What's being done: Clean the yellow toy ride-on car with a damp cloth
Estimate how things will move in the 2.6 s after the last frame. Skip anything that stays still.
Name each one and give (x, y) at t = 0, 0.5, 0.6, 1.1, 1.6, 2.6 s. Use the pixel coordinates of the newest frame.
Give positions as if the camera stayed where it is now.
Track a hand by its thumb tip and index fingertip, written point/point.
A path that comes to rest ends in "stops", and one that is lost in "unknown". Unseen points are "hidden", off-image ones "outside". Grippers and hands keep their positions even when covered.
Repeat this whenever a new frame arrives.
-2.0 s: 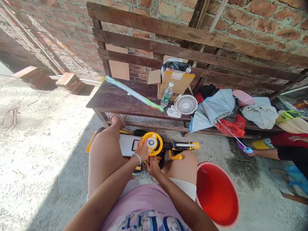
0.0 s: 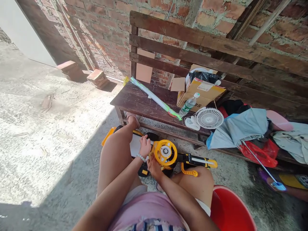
yellowish patterned cloth: (150, 160) (162, 173) (170, 177) (165, 143) (171, 139) (170, 137)
left hand: (148, 139)/(148, 136) (159, 148)/(155, 140) (160, 153)/(156, 142) (160, 158)/(155, 145) (159, 156)/(156, 143) (159, 155)/(156, 142)
right hand: (148, 162)/(146, 160) (165, 175)/(163, 170) (171, 174)/(168, 168) (160, 149)/(159, 140) (168, 144)/(171, 137) (168, 144)/(169, 135)

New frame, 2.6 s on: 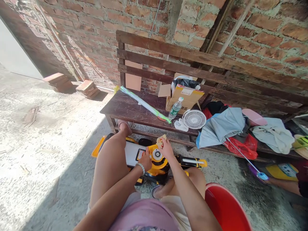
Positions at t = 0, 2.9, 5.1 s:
yellowish patterned cloth: (161, 141) (164, 144) (166, 150)
left hand: (151, 160)/(148, 147) (153, 161)/(150, 160) (153, 156)/(149, 151)
right hand: (160, 147)/(161, 139) (166, 153)/(162, 143) (165, 153)/(166, 145)

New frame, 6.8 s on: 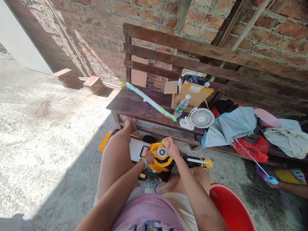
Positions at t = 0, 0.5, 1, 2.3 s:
yellowish patterned cloth: (166, 142) (172, 156) (159, 139) (157, 140)
left hand: (158, 153)/(154, 153) (155, 151)/(154, 151) (158, 165)/(156, 162) unknown
right hand: (166, 147)/(167, 139) (170, 157)/(175, 151) (161, 143)/(155, 141) (159, 147)/(153, 141)

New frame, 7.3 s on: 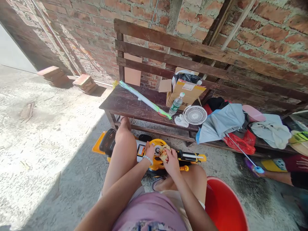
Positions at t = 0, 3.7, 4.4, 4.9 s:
yellowish patterned cloth: (164, 155) (165, 143) (158, 155) (160, 139)
right hand: (165, 160)/(163, 149) (164, 153)/(164, 142) (158, 163)/(153, 156) (160, 145)/(159, 139)

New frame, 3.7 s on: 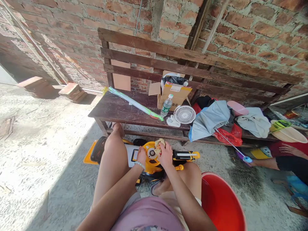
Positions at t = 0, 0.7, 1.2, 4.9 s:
yellowish patterned cloth: (159, 146) (153, 158) (154, 141) (151, 158)
right hand: (159, 156)/(158, 144) (154, 167)/(148, 160) (154, 148)/(153, 142) (154, 164)/(150, 159)

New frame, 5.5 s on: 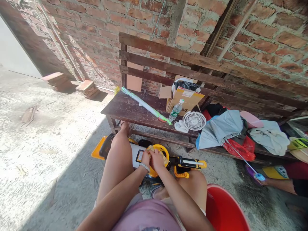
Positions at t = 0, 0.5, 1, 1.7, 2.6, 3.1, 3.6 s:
yellowish patterned cloth: (153, 151) (167, 148) (167, 174) (183, 157) (185, 160) (192, 158) (189, 160)
right hand: (151, 158)/(149, 154) (168, 154)/(165, 146) (167, 173)/(167, 164) (187, 158)/(186, 153) (186, 163)/(183, 155) (190, 158)/(193, 155) (190, 160)/(192, 154)

